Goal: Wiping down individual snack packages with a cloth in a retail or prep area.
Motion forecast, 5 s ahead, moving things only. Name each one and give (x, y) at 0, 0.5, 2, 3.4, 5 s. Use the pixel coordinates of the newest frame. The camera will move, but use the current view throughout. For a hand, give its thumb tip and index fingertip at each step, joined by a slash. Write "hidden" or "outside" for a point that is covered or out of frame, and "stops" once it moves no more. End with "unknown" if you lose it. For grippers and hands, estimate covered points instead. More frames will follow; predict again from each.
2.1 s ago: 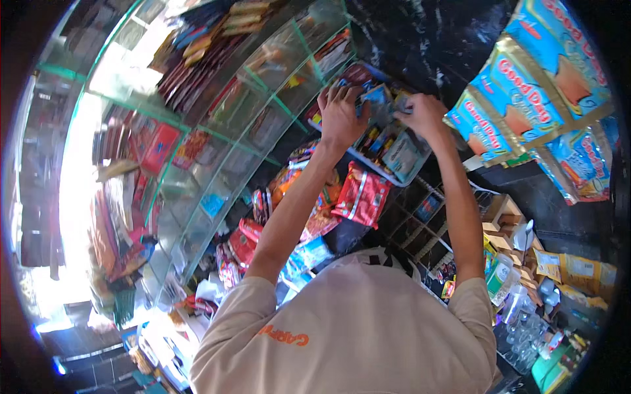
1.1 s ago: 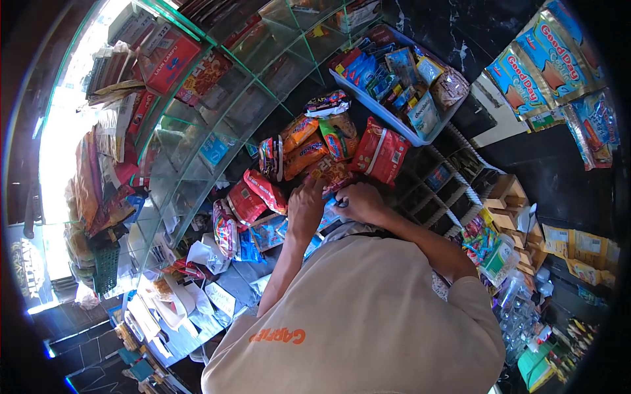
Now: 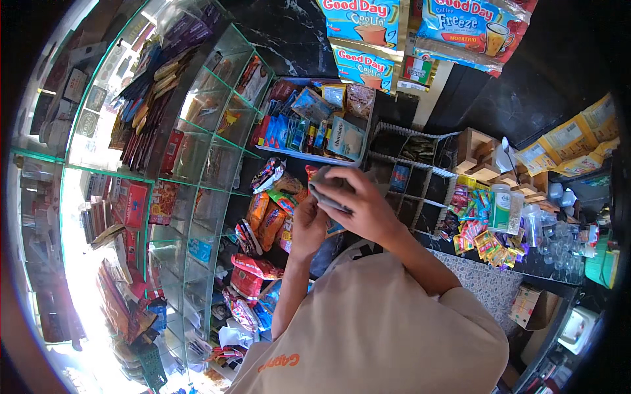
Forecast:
blue and red drink sachet: (324, 219) (330, 211) (316, 198) (325, 219) (281, 161)
gray cloth: (330, 192) (365, 184) (376, 188) (329, 197) (349, 185)
left hand: (325, 198)/(333, 196) (312, 201)/(327, 195) (291, 189)/(311, 177) (315, 191)/(330, 177) (238, 155)/(263, 121)
right hand: (330, 203)/(325, 182) (359, 186)/(351, 173) (372, 193)/(362, 180) (329, 207)/(321, 184) (359, 200)/(338, 179)

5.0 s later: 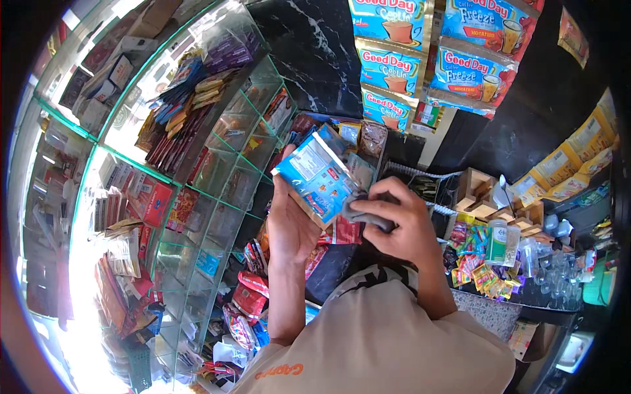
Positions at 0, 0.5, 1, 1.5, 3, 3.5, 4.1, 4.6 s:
blue and red drink sachet: (317, 179) (313, 172) (314, 176) (318, 181) (339, 192) (340, 189) (335, 202) (337, 207)
gray cloth: (365, 210) (369, 180) (370, 187) (340, 233) (349, 238) (341, 221) (387, 207) (385, 199)
left hand: (271, 173)/(294, 147) (292, 175)/(316, 148) (291, 177)/(316, 146) (293, 185)/(315, 156) (315, 198)/(320, 180) (312, 198)/(322, 182) (309, 206)/(317, 190) (311, 211)/(319, 196)
right hand: (372, 224)/(357, 203) (374, 198)/(369, 165) (372, 204)/(367, 173) (349, 244)/(334, 221) (354, 248)/(343, 227) (346, 240)/(334, 216) (387, 193)/(383, 170) (398, 170)/(391, 160)

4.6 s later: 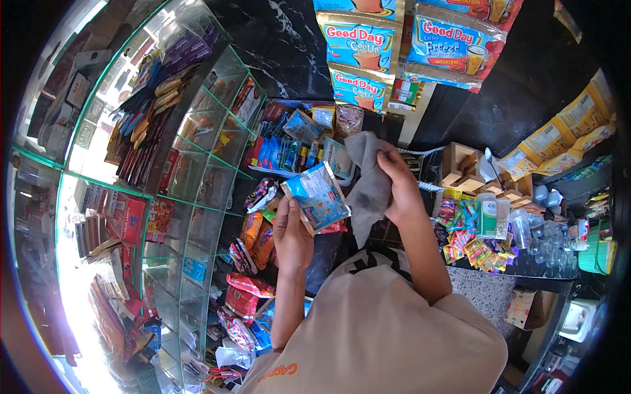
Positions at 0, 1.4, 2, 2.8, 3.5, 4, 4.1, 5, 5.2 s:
blue and red drink sachet: (317, 197) (306, 198) (313, 209) (303, 197) (319, 209) (309, 208) (317, 215) (323, 224) (320, 223)
gray cloth: (368, 184) (338, 186) (343, 194) (314, 228) (355, 219) (345, 216) (353, 205) (344, 202) (363, 182)
left hand: (291, 203)/(298, 187) (282, 204)/(290, 188) (293, 210)/(301, 196) (279, 209)/(285, 196) (318, 210)/(303, 193) (303, 212)/(313, 198) (309, 214)/(311, 197) (317, 224)/(319, 209) (306, 222)/(312, 208)
right hand: (379, 152)/(370, 142) (348, 198)/(331, 172) (350, 212)/(334, 169) (336, 242)/(313, 235) (363, 221)/(343, 192) (350, 213)/(342, 190) (357, 202)/(351, 180) (354, 214)/(341, 195) (369, 192)/(359, 173)

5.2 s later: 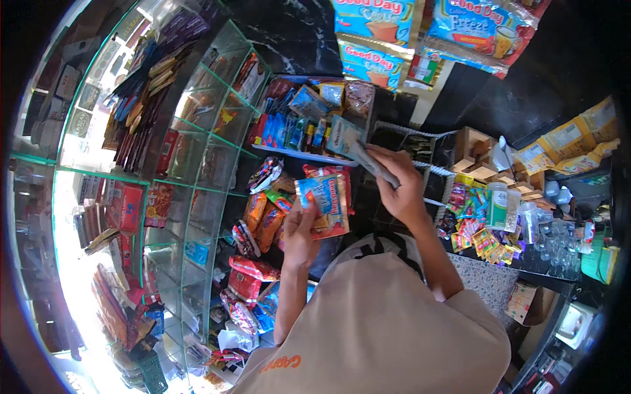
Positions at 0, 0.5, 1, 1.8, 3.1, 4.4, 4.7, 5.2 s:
blue and red drink sachet: (324, 206) (308, 195) (319, 200) (328, 208) (315, 192) (317, 196) (334, 224) (328, 210)
gray cloth: (371, 164) (336, 202) (344, 173) (327, 178) (318, 216) (339, 221) (320, 194) (333, 171)
left hand: (310, 205)/(316, 190) (286, 194)/(300, 180) (289, 194)/(309, 179) (295, 193)/(319, 176) (289, 190)/(308, 173) (299, 193)/(311, 177) (333, 213)/(326, 188) (314, 202)/(322, 187)
right hand: (377, 175)/(367, 154) (354, 222)/(331, 203) (357, 194)/(339, 173) (340, 201)/(322, 181) (337, 235)/(313, 233) (358, 230)/(336, 223) (343, 209)/(323, 202) (348, 191)/(331, 178)

